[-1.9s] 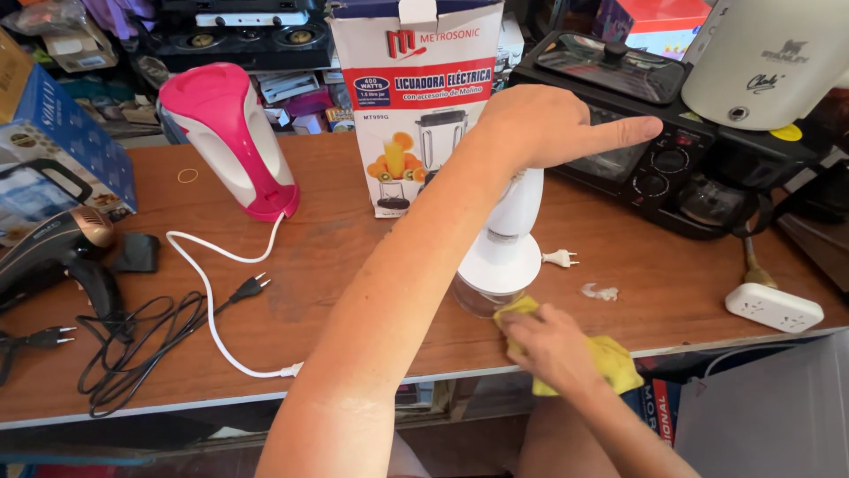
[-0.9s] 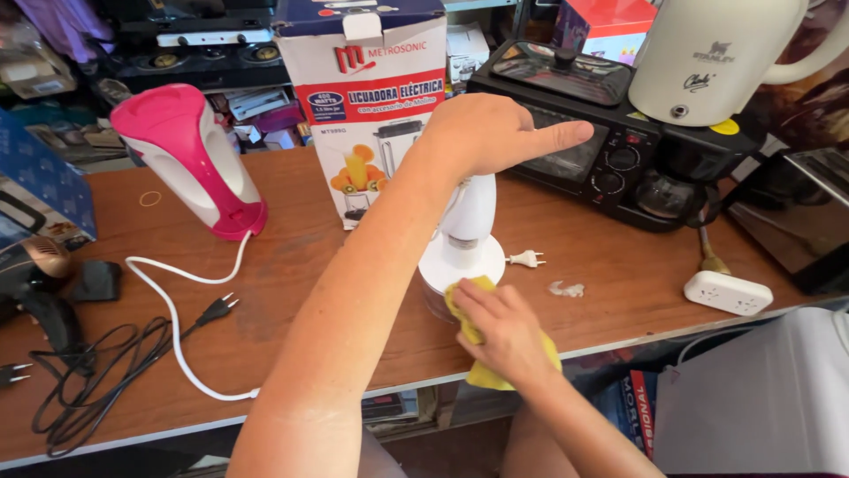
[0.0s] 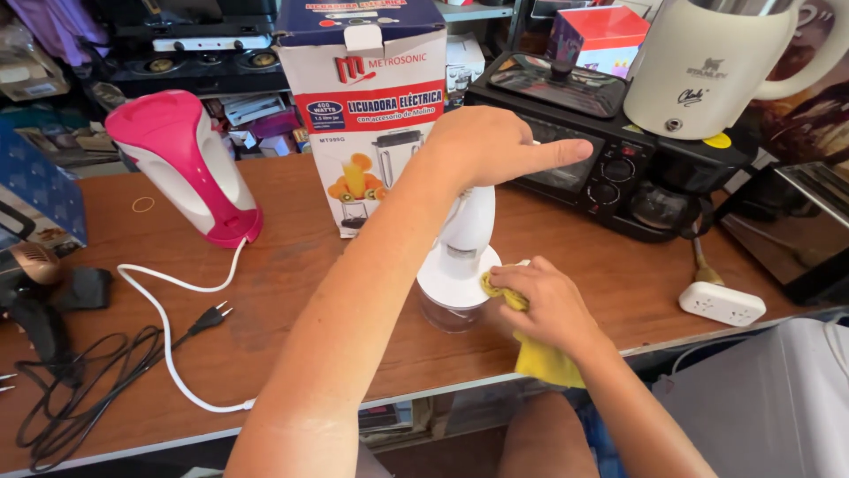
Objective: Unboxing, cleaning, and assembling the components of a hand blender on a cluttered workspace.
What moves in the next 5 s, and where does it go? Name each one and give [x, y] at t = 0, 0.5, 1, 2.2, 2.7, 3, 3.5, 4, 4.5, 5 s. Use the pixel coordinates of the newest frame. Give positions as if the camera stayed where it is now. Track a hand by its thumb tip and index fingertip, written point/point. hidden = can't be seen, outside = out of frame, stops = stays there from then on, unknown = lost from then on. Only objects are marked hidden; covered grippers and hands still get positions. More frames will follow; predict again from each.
white and blue hand blender with chopper bowl: [463, 247] [464, 247] [467, 246] [470, 244] [483, 242] [478, 244] [463, 244] [468, 237] [468, 241] [464, 247]
yellow cleaning cloth: [539, 345] [534, 328] [509, 346] [503, 327] [538, 310] [544, 316] [530, 334] [458, 324] [504, 314] [507, 319]
white blender cord with plug: [517, 279] [517, 279] [517, 279] [517, 279] [517, 279] [517, 279] [490, 220] [493, 208] [454, 277] [427, 325]
left hand: [590, 153]/[526, 167] [596, 155]/[527, 170] [598, 160]/[522, 175] [594, 153]/[512, 166] [571, 184]/[558, 179] [556, 139]/[516, 159] [580, 159]/[503, 153] [566, 156]/[501, 155] [559, 157]/[507, 154] [563, 164]/[503, 151]
right hand: [500, 308]/[491, 286] [499, 289]/[494, 265] [432, 329]/[423, 303] [415, 297]/[414, 287] [459, 308]/[445, 296] [482, 309]/[469, 295] [447, 327]/[437, 298] [414, 300]/[417, 300] [442, 324]/[434, 316] [489, 314]/[484, 294]

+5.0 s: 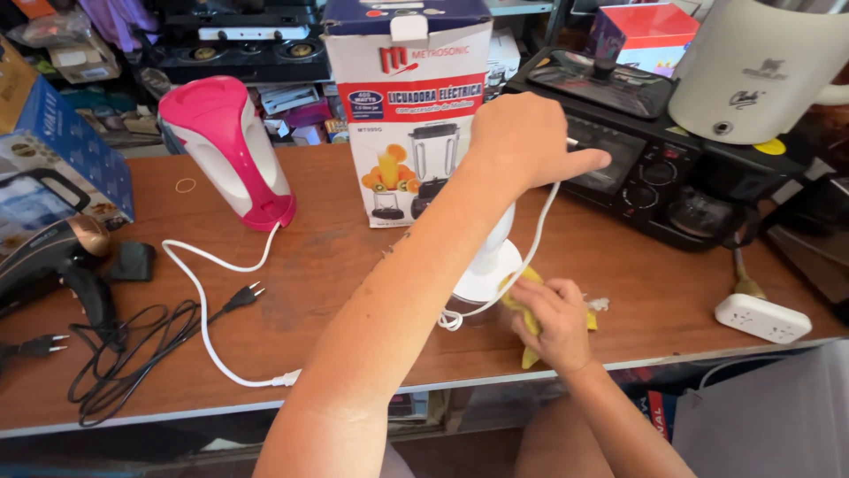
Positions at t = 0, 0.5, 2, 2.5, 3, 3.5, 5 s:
white and blue hand blender with chopper bowl: [494, 243] [491, 238] [475, 221] stops
yellow cleaning cloth: [533, 319] [546, 299] [527, 249] stops
white power strip: [763, 319] [763, 319] [763, 319] [763, 319] [763, 319] [763, 319] [682, 278]
white blender cord with plug: [464, 313] [486, 320] [476, 317] [585, 356] [628, 350] [663, 326] [582, 288]
left hand: [606, 162]/[543, 147] [612, 165]/[545, 160] [483, 344]/[473, 329] [544, 338]/[550, 334] [643, 412]/[675, 386] [669, 340]/[652, 318] [657, 285]/[639, 266]
right hand: [515, 312]/[511, 291] [542, 305]/[562, 272] [597, 331]/[612, 308] [602, 400]/[593, 391] [645, 397]/[650, 401] [803, 318]/outside [699, 263]/[684, 259]

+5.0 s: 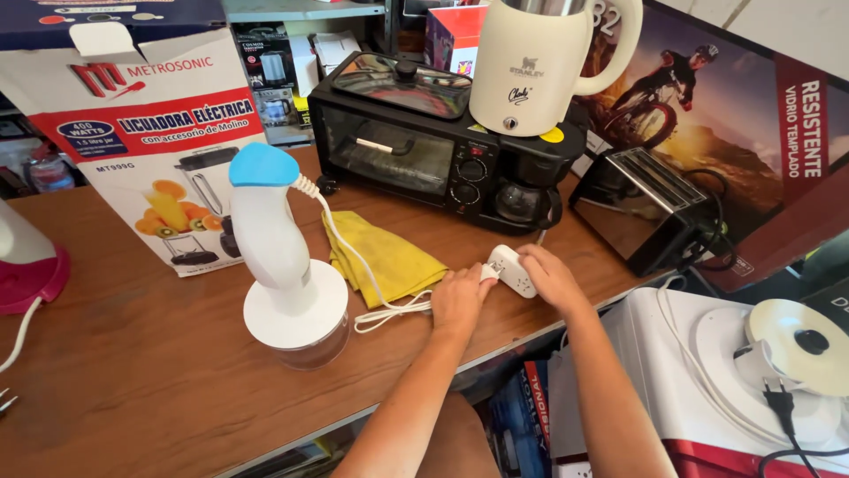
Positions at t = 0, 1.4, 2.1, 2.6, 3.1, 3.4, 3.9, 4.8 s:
white power strip: [513, 271] [507, 272] [504, 273] [507, 275] [504, 272] [498, 271] [492, 272] [489, 274]
white blender cord with plug: [424, 303] [409, 303] [404, 300] [408, 298] [412, 297] [410, 300] [407, 301] [403, 301]
right hand: [521, 257]/[512, 253] [510, 249]/[506, 258] [507, 250]/[505, 262] [511, 252]/[507, 264] [507, 250]/[505, 263] stops

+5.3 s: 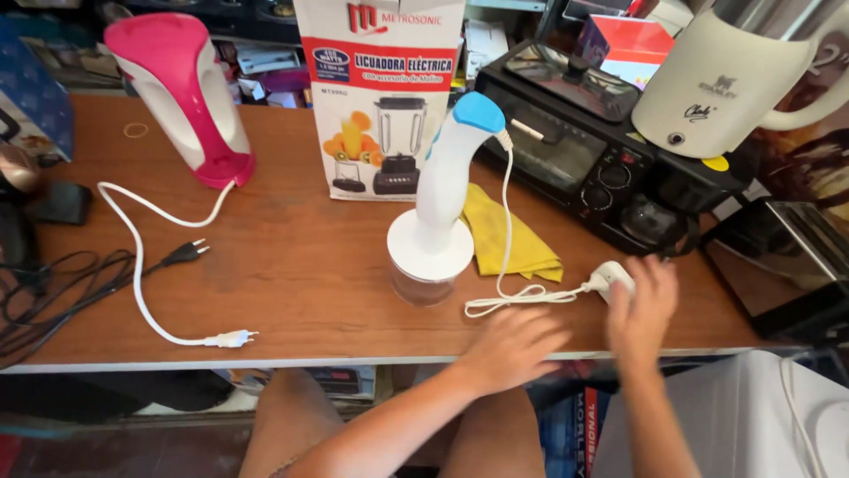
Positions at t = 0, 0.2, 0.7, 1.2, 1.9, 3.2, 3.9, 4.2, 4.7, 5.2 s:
white and blue hand blender with chopper bowl: [439, 210] [439, 210] [438, 213] [468, 220] [452, 205] stops
left hand: [562, 364]/[568, 335] [446, 350]/[435, 319] [384, 256]/[393, 226] [432, 318]/[402, 256] [458, 303]/[396, 231] stops
right hand: [618, 283]/[631, 260] [517, 330]/[524, 300] [395, 245]/[461, 212] [446, 268]/[451, 223] [471, 163]/[469, 133] [454, 163]/[460, 150] [456, 141]/[458, 136] [456, 141]/[458, 135] [464, 149]/[475, 129] [460, 148]/[467, 131]

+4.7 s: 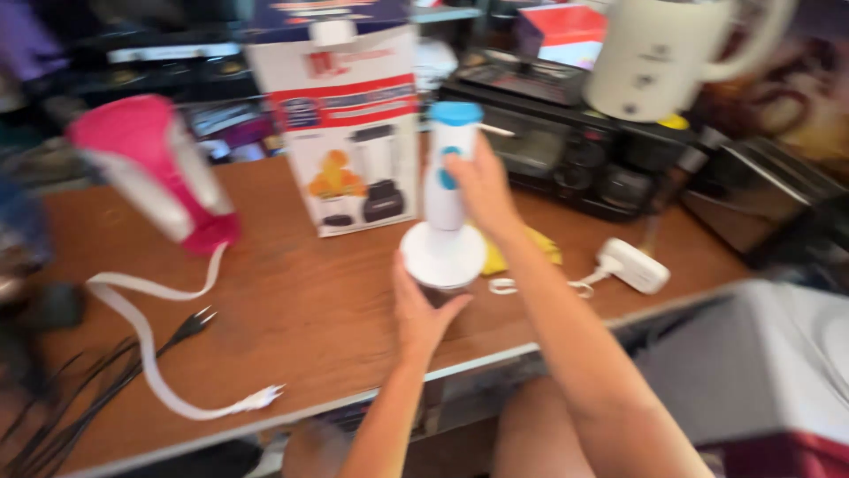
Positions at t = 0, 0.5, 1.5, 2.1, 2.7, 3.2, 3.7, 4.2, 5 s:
left hand: [469, 298]/[396, 252] [470, 301]/[398, 251] [395, 290]/[369, 260] [457, 305]/[385, 260] [465, 311]/[391, 260] [467, 311]/[393, 260] [467, 308]/[394, 257] [472, 304]/[400, 256] [627, 307]/[627, 264]
right hand: [446, 158]/[452, 137] [444, 158]/[446, 141] [453, 158]/[444, 142] [452, 158]/[443, 141] [453, 157]/[444, 142] [454, 157]/[446, 142] [462, 193]/[460, 165] [495, 282]/[487, 268] [618, 281]/[643, 248]

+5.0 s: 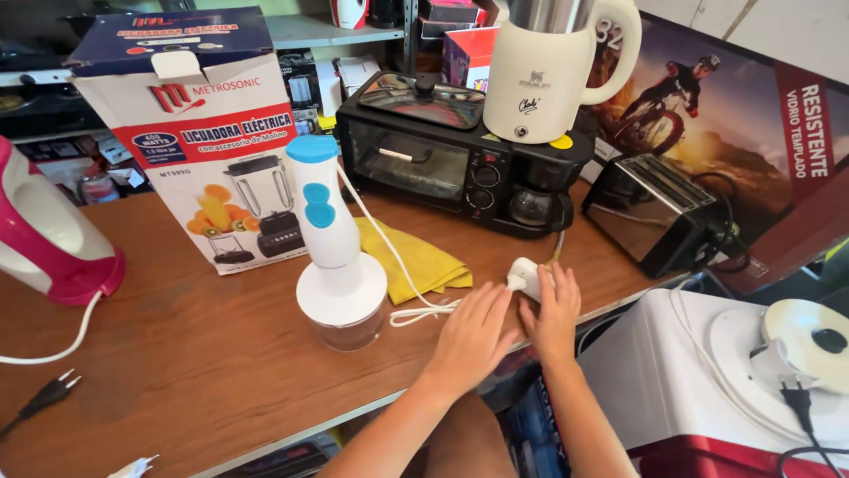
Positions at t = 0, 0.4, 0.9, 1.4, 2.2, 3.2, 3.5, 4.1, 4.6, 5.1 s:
yellow cleaning cloth: [414, 260] [414, 260] [414, 260] [414, 260] [414, 260] [414, 260] [414, 260] [414, 260] [412, 264] [446, 261]
white power strip: [529, 279] [521, 278] [515, 277] [509, 275] [552, 274] [556, 282] stops
white blender cord with plug: [438, 309] [437, 308] [439, 306] [439, 313] [430, 322] [442, 332] [447, 314] [419, 305] [371, 336] [371, 336]
left hand: [517, 331]/[511, 289] [517, 284]/[498, 297] [517, 289]/[495, 300] [510, 285]/[494, 300] [511, 348]/[493, 337] [442, 374]/[441, 375] [445, 336]/[439, 342] [425, 339]/[422, 341] [349, 344]/[273, 294] [342, 351]/[263, 284]
right hand: [522, 299]/[539, 266] [516, 299]/[531, 272] [519, 285]/[515, 250] [513, 288]/[509, 251] [505, 284]/[519, 251] [486, 305]/[488, 296] [487, 309]/[488, 297] [480, 304]/[490, 294] [419, 281]/[450, 270] [462, 294]/[477, 294]

